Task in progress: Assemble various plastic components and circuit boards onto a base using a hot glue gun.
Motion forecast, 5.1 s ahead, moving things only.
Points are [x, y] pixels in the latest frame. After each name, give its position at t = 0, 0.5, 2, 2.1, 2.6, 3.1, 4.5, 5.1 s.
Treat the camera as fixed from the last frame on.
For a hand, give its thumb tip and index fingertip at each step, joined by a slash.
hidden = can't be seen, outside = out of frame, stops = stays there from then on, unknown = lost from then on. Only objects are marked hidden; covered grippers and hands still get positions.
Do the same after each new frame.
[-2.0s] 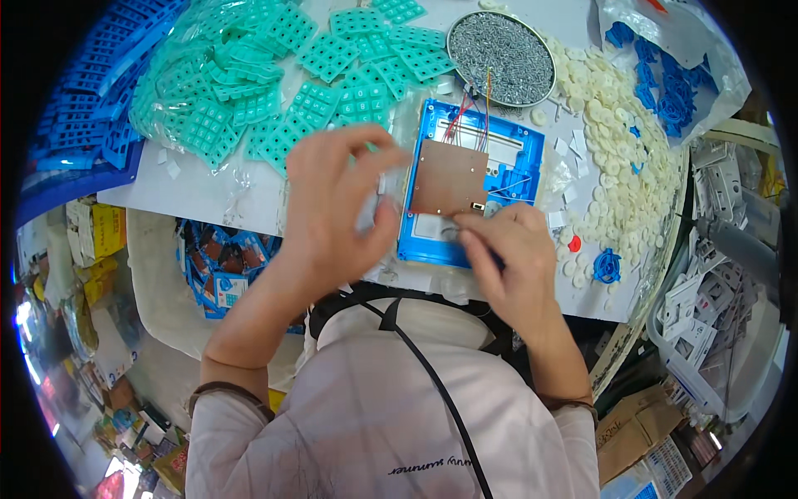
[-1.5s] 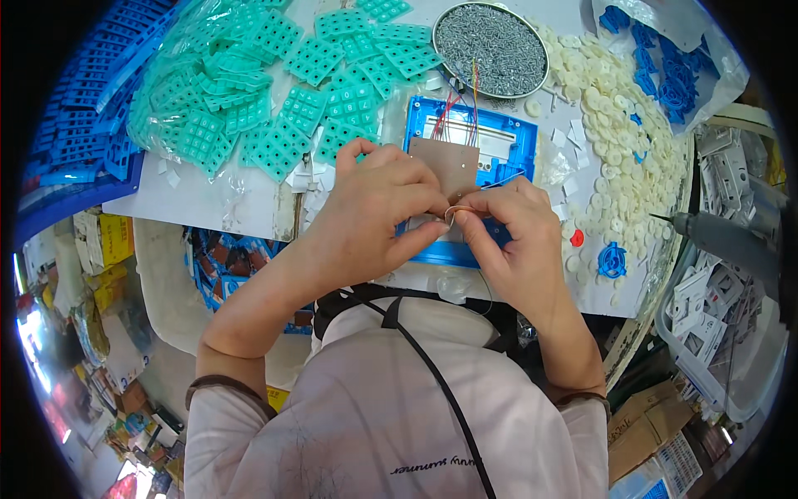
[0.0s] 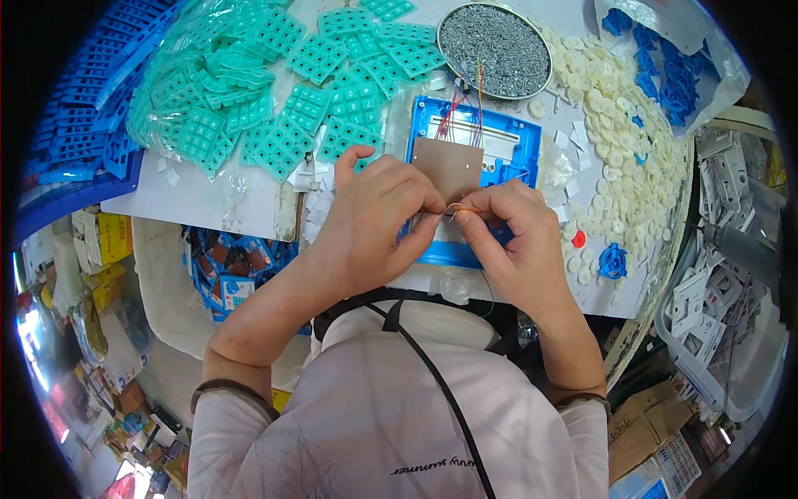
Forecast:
small copper-colored buzzer with orange wires: [448, 213] [448, 214] [438, 214] [438, 219] [432, 228] [436, 230] [426, 222] [451, 227]
white adhesive backing paper: hidden hidden [433, 211] [434, 217] [428, 229] [431, 232] [372, 202] hidden
left hand: [422, 218]/[428, 212] [420, 219]/[429, 211] [414, 210]/[425, 205] [416, 210]/[431, 202] [425, 230]/[428, 210] [420, 231]/[433, 216] [406, 214]/[404, 217] [449, 239]/[457, 223]
right hand: [464, 218]/[465, 214] [463, 217]/[465, 216] [450, 239]/[451, 225] [444, 246]/[443, 232] [454, 252]/[442, 235] [457, 245]/[449, 225] [447, 287]/[429, 230] [494, 242]/[500, 217]

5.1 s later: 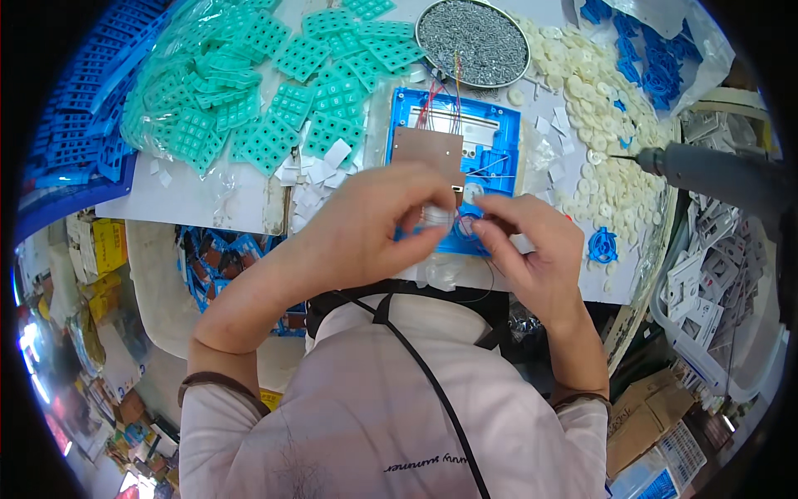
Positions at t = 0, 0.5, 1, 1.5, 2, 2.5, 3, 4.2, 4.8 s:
small copper-colored buzzer with orange wires: [434, 215] [414, 214] [415, 212] [415, 212] [412, 212] stops
left hand: [432, 225]/[439, 208] [394, 233]/[418, 218] [399, 240]/[420, 218] [397, 236]/[420, 214] [390, 225]/[408, 214] [413, 258]/[441, 239] [438, 290]/[475, 259] [420, 180]/[430, 153] [425, 97]/[420, 86]
right hand: [477, 227]/[481, 200] [471, 262]/[470, 241] [489, 267]/[485, 247] [490, 258]/[493, 250] [490, 260]/[496, 253] [480, 259]/[489, 250] [494, 257]/[491, 247] [451, 121]/[463, 125] [442, 223]/[444, 178]

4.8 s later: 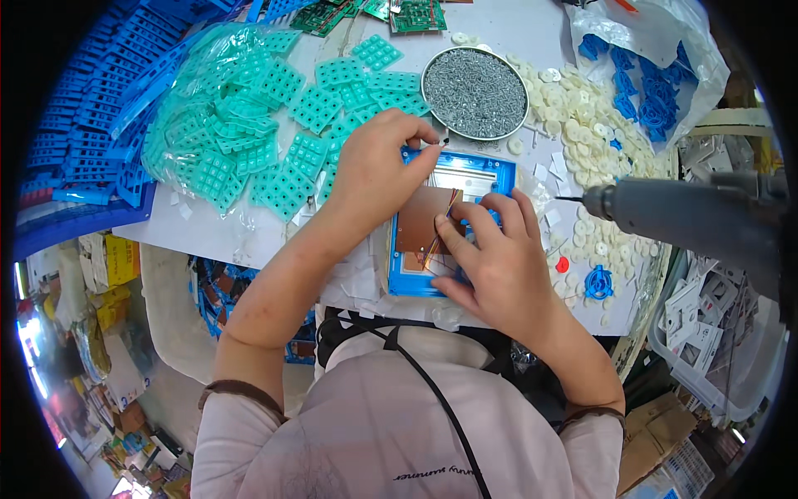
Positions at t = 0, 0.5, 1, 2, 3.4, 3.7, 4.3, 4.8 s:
red and blue wires with small black component: [435, 146] [428, 174] [447, 173] [444, 167] hidden hidden hidden hidden
left hand: [431, 151]/[426, 139] [415, 178]/[414, 169] [426, 172]/[432, 164] [429, 160]/[433, 151] [460, 191]/[457, 184] [455, 203]/[460, 194] [455, 212]/[465, 199] [453, 182]/[451, 181]
right hand: [445, 269]/[447, 229] [451, 114]/[442, 94] [439, 116]/[439, 111] [483, 199]/[486, 198] [485, 236]/[489, 229] [479, 247]/[481, 239] [483, 233]/[484, 222] [479, 204]/[484, 198]

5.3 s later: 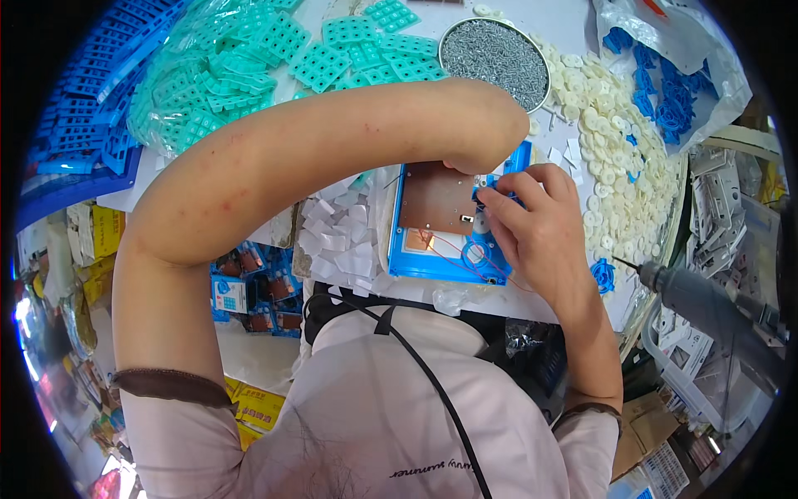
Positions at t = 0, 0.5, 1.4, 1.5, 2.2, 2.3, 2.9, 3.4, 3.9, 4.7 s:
left hand: [470, 154]/[468, 154] [473, 155]/[471, 156] [471, 154]/[471, 158] [472, 156]/[473, 158] [472, 160]/[473, 157] [474, 157]/[473, 157] [473, 156]/[473, 156] [473, 153]/[469, 153] [472, 165]/[466, 157] [404, 253]/[434, 221]
right hand: [495, 208]/[491, 194] [497, 208]/[495, 191] [519, 201]/[510, 189] [515, 196]/[506, 181] [506, 182]/[508, 173] [502, 187]/[504, 178] [499, 208]/[492, 186] [498, 218]/[491, 194] [489, 215]/[484, 178] [735, 281]/[755, 249]

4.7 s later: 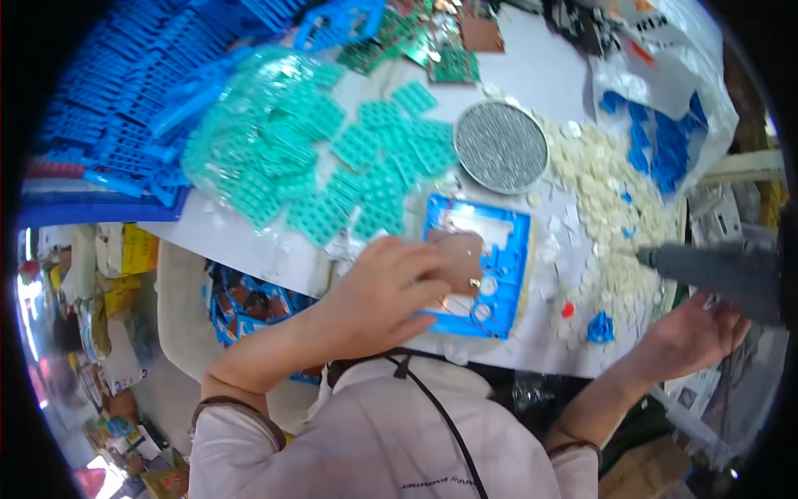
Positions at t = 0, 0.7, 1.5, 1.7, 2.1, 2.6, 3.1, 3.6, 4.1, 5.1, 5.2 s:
gray electric screwdriver: [721, 274] [709, 289] [696, 270] [692, 287] [683, 315] [696, 290] stops
black plastic housing: hidden hidden hidden hidden outside [499, 194] [479, 301] [451, 270] [455, 268] stops
blue plastic frame panel: [340, 24] [366, 7] [323, 37] stops
red and blue wires with small black component: hidden hidden [446, 210] [446, 210] [446, 210] [446, 210] [446, 210] [456, 206] [464, 223] [462, 241] [462, 240]
left hand: [416, 309]/[440, 284] [340, 39]/[334, 29] [413, 49]/[412, 41] [485, 24]/[482, 5] outside [456, 190]/[464, 149] [413, 233]/[412, 212] [453, 211]/[447, 204] [452, 232]/[455, 220] [436, 246]/[444, 237] [440, 247]/[451, 240]
right hand: [711, 304]/[733, 268] [678, 267]/[681, 211] [676, 252]/[680, 197] [683, 270]/[682, 203] [679, 287]/[705, 222] [531, 296]/[604, 215] [491, 328]/[505, 289] [478, 267]/[492, 234] [477, 228]/[477, 215] [483, 291]/[490, 249] [482, 292]/[489, 249]

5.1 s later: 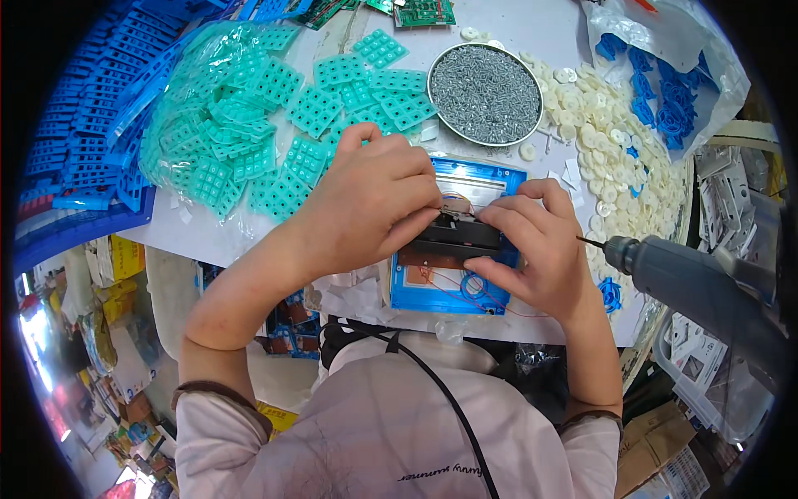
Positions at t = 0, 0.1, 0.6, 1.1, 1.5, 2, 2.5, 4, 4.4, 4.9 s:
gray electric screwdriver: [704, 293] [704, 293] [704, 293] [704, 293] [704, 293] [704, 293] [704, 293] [673, 340] [672, 330] [638, 289]
black plastic housing: [454, 238] [453, 239] [463, 243] [465, 245] [460, 253] [458, 254] [453, 257] [474, 241] [451, 244] [456, 243]
red and blue wires with small black component: [451, 210] [452, 209] [474, 212] [467, 211] [456, 203] [441, 199] hidden [436, 198] stops
left hand: [422, 214]/[431, 204] [427, 216]/[440, 208] [436, 220]/[449, 212] [434, 230]/[449, 215] [428, 244]/[434, 225] [426, 248]/[417, 243] [445, 226]/[434, 224] [453, 268]/[461, 257] [451, 271]/[443, 225] [438, 269]/[438, 226]
right hand: [480, 265]/[486, 217] [479, 266]/[485, 217] [480, 265]/[485, 216] [478, 265]/[483, 216] [469, 272]/[458, 224] [470, 280]/[457, 230] [472, 277]/[456, 224] [620, 438]/[673, 335] [587, 410]/[632, 307] [489, 310]/[522, 215]

